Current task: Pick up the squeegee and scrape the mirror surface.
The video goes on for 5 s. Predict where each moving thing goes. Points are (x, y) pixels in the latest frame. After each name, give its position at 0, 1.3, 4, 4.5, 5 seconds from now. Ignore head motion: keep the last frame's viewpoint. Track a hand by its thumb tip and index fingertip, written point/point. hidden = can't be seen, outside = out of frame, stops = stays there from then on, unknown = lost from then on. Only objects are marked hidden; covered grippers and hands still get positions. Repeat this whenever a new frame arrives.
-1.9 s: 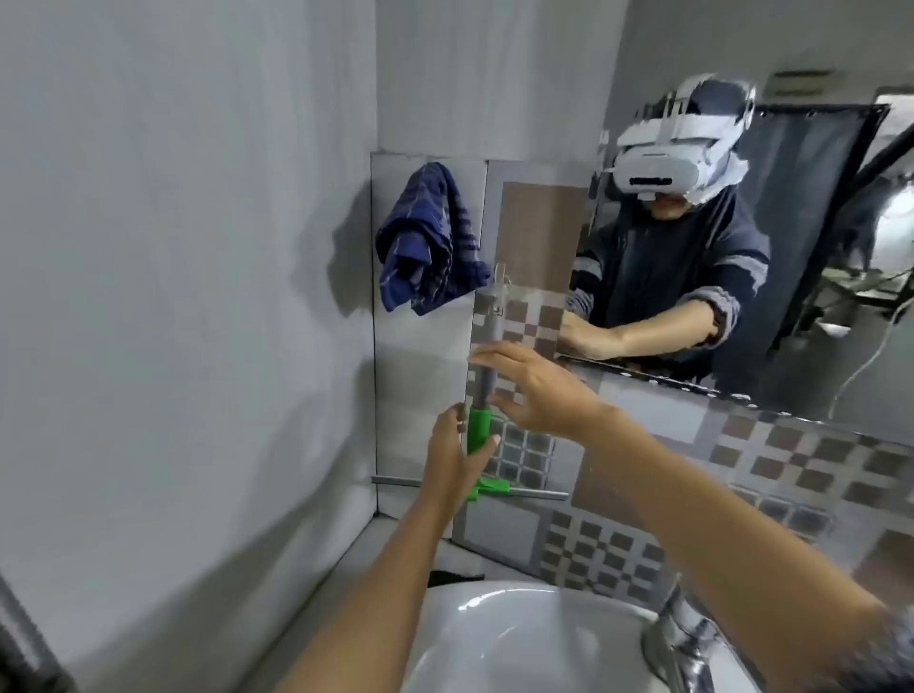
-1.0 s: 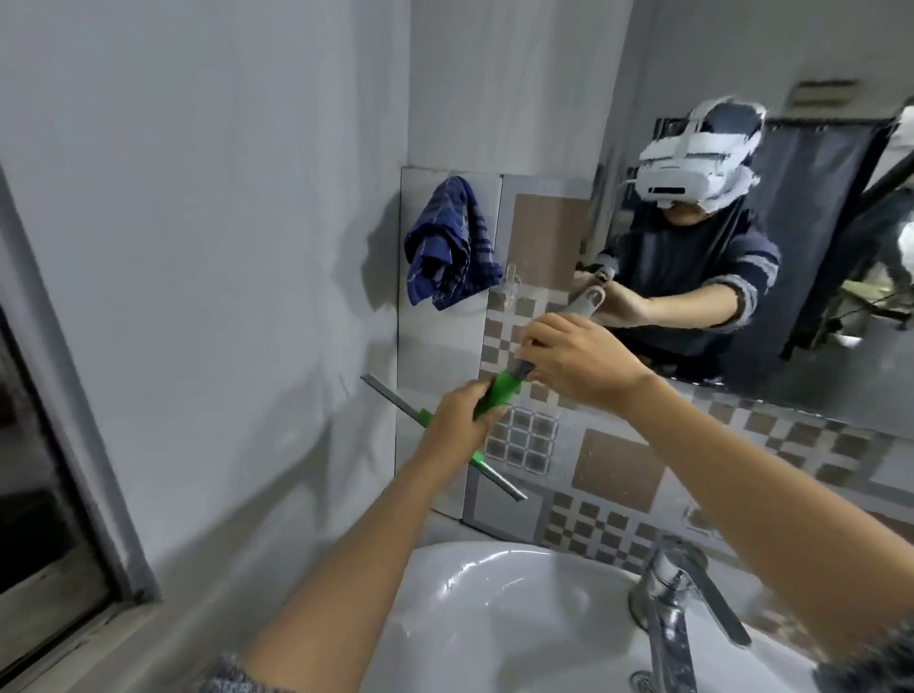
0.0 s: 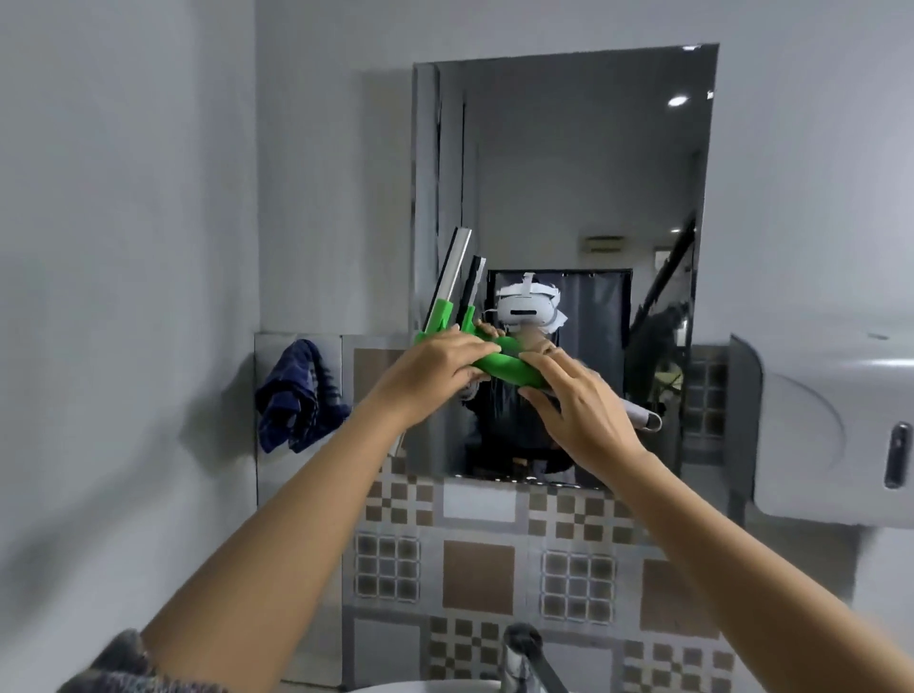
green and gray squeegee: (503, 367) (466, 156) (676, 158) (668, 177) (641, 212)
left hand: (475, 375)/(492, 343) (447, 307)/(429, 273) unknown
right hand: (521, 391)/(521, 357) (493, 169)/(472, 134) (709, 188)/(697, 145) (689, 213)/(681, 175) (635, 248)/(645, 223)

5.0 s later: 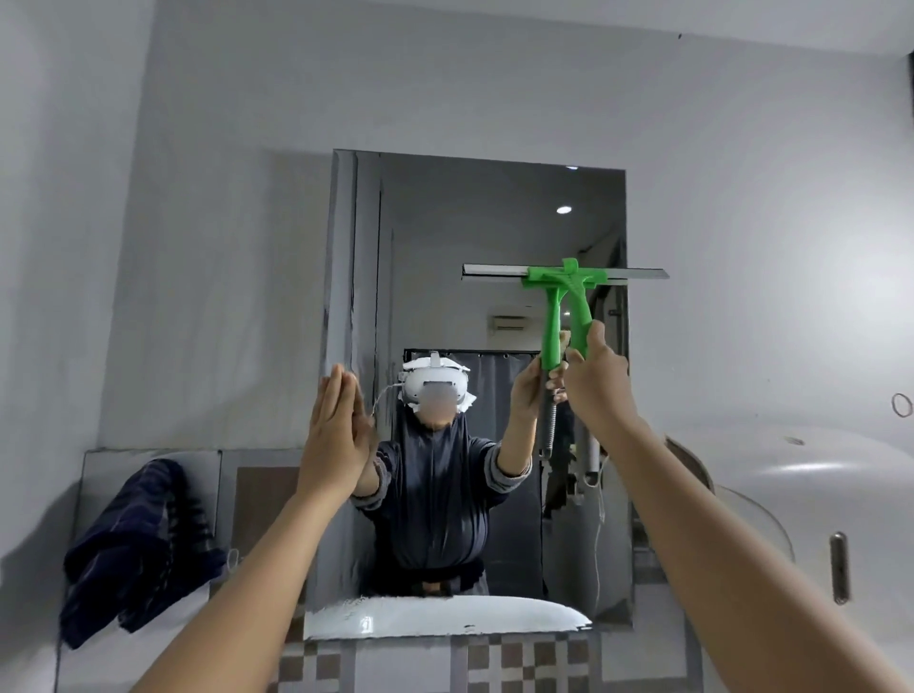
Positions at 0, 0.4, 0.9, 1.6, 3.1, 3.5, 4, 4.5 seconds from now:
green and gray squeegee: (580, 316) (546, 335) (488, 363) (425, 375) (442, 385) (470, 377) (542, 411) (570, 444)
left hand: (361, 412)/(345, 372) (368, 420)/(346, 374) (358, 441)/(342, 385) (344, 455)/(331, 399) (356, 472)/(331, 420) (361, 473)/(333, 421) stops
right hand: (576, 352)/(582, 326) (522, 359)/(548, 346) (463, 376)/(507, 362) (396, 391)/(448, 374) (453, 421)/(468, 371) (485, 400)/(487, 352) (563, 437)/(554, 391) (587, 481)/(587, 432)

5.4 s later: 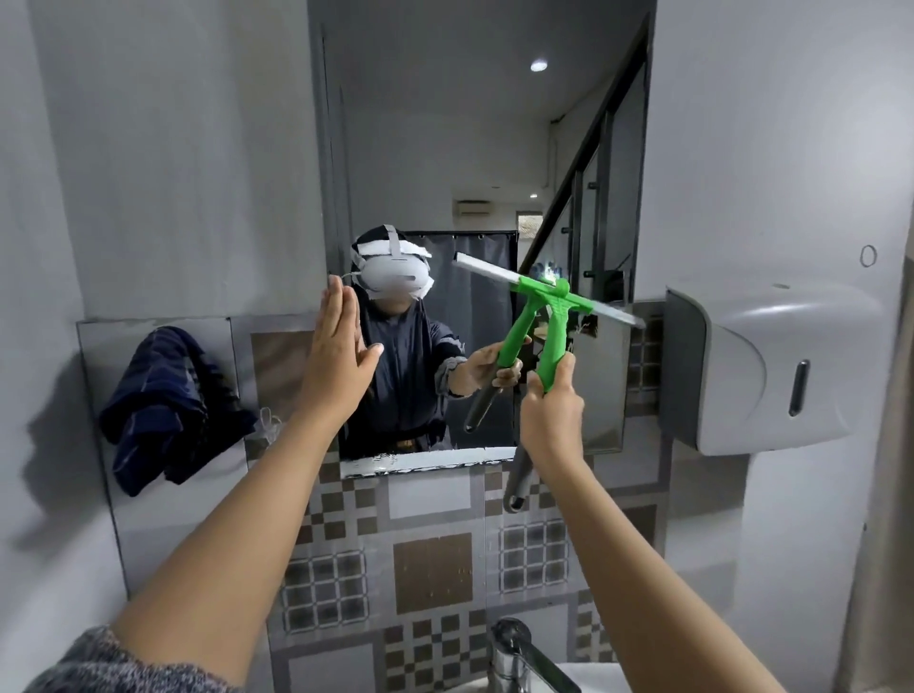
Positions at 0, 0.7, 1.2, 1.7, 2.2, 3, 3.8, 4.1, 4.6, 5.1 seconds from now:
green and gray squeegee: (553, 350) (487, 351) (454, 344) (426, 340) (425, 342) (452, 332) (494, 330) (522, 334) (573, 352) (591, 393)
left hand: (378, 345)/(344, 283) (368, 356)/(339, 292) (365, 355)/(340, 295) (364, 360)/(339, 300) (364, 368)/(339, 309) (370, 393)/(339, 337) (361, 392)/(331, 345) (365, 391)/(334, 336) (371, 356)/(339, 297) (370, 352)/(342, 292)
right hand: (533, 368)/(564, 344) (457, 362)/(501, 350) (420, 359)/(470, 343) (395, 363)/(444, 336) (403, 380)/(445, 342) (457, 369)/(475, 322) (519, 359)/(515, 312) (550, 362)/(546, 311) (592, 381)/(594, 332) (586, 427)/(607, 387)

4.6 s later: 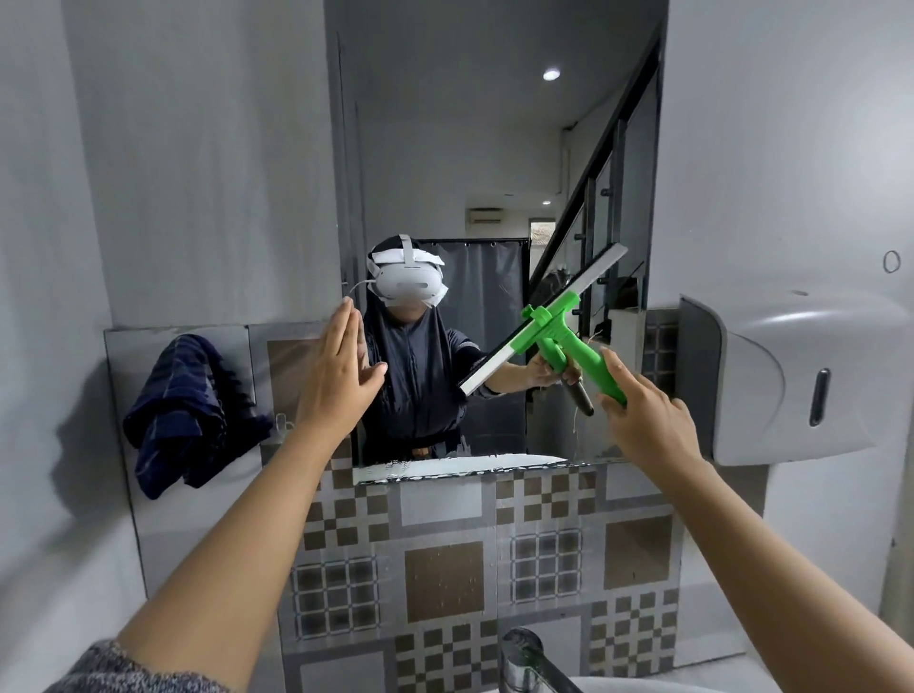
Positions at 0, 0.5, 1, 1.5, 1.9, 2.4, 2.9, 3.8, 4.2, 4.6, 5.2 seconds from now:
green and gray squeegee: (586, 360) (603, 401) (576, 424) (512, 429) (464, 429) (445, 440) (441, 455) (449, 476) (479, 466) (568, 444) (617, 448)
left hand: (383, 363)/(353, 305) (382, 360)/(355, 300) (374, 346)/(354, 292) (366, 324)/(353, 276) (359, 321)/(353, 275) (357, 322)/(353, 274) (357, 323)/(352, 276) (362, 341)/(352, 292) (368, 354)/(352, 307) (366, 350)/(348, 313) (365, 353)/(353, 314)
right hand: (604, 389)/(606, 340) (599, 435)/(620, 396) (554, 447)/(578, 434) (483, 436)/(511, 433) (429, 439)/(475, 428) (408, 465)/(457, 442) (412, 485)/(456, 456) (440, 512)/(469, 467) (487, 487)/(495, 438) (585, 473)/(575, 431) (626, 470)/(630, 426)

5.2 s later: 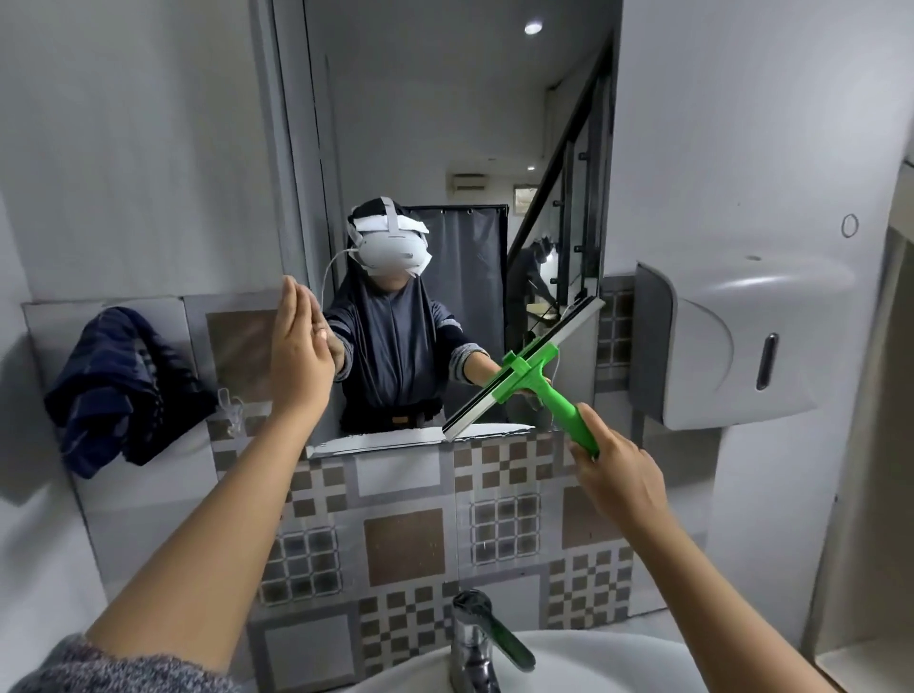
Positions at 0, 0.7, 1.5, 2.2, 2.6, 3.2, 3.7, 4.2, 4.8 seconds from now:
green and gray squeegee: (567, 416) (551, 446) (468, 472) (390, 494) (395, 504) (407, 526) (391, 536) (371, 515) (258, 493)
left hand: (312, 324)/(297, 284) (320, 329)/(303, 277) (327, 337)/(312, 287) (305, 344)/(295, 295) (306, 345)/(297, 298) (304, 345)/(295, 296) (345, 396)/(347, 363) (349, 498)/(368, 465) (246, 510)/(249, 470)
right hand: (575, 436)/(581, 393) (539, 460)/(540, 450) (454, 479)/(458, 474) (375, 518)/(386, 495) (379, 538)/(405, 497) (393, 565)/(416, 519) (382, 571)/(396, 529) (376, 536)/(379, 472) (302, 484)/(308, 435)

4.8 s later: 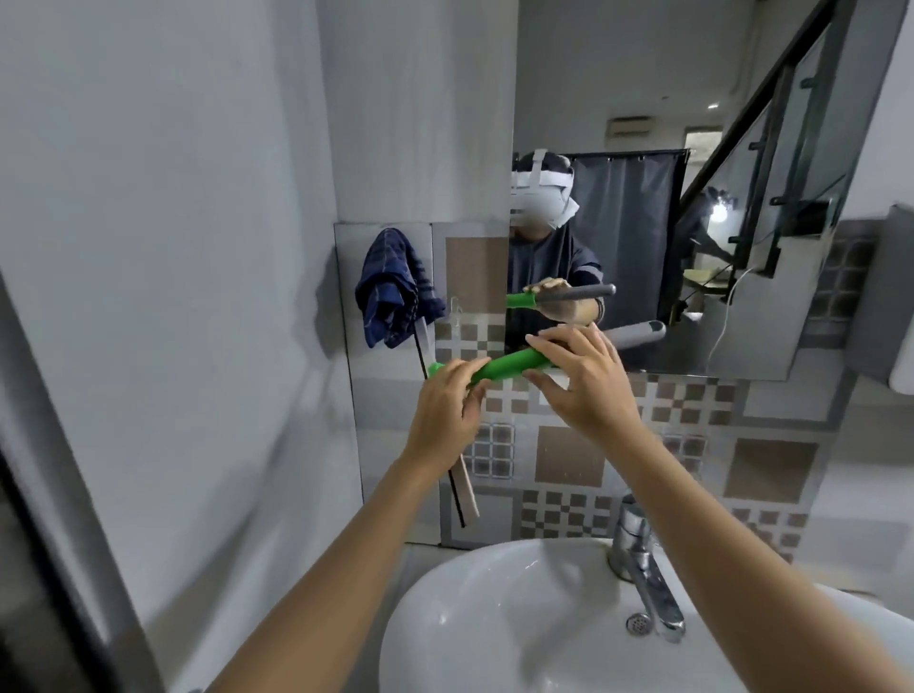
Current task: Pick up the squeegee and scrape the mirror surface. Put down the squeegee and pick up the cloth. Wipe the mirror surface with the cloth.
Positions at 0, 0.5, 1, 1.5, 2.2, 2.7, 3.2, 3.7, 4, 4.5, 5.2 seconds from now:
green and gray squeegee: (503, 367) (455, 392) (440, 430) (436, 442) (446, 438) (452, 434) (452, 434) (452, 434) (452, 434) (452, 434) hidden
blue plaid cloth: (394, 289) (394, 289) (394, 289) (394, 289) (394, 289) (394, 289) (403, 284) (405, 296) (394, 285) (514, 293) (637, 176)
left hand: (487, 381)/(488, 354) (449, 412)/(441, 392) (443, 454)/(432, 419) (439, 482)/(427, 436) (454, 470)/(440, 435) (431, 444)/(424, 416) (406, 278)/(365, 248) (374, 271)/(372, 249) (361, 242)/(359, 215) (488, 222)/(497, 194) (624, 107)/(616, 76)
right hand: (529, 369)/(533, 335) (464, 377)/(515, 338) (444, 413)/(472, 359) (437, 438)/(451, 383) (449, 438)/(457, 390) (455, 413)/(459, 377) (422, 250)/(412, 227) (397, 245)/(382, 229) (397, 222)/(384, 212) (528, 224)/(527, 208) (661, 77)/(662, 70)

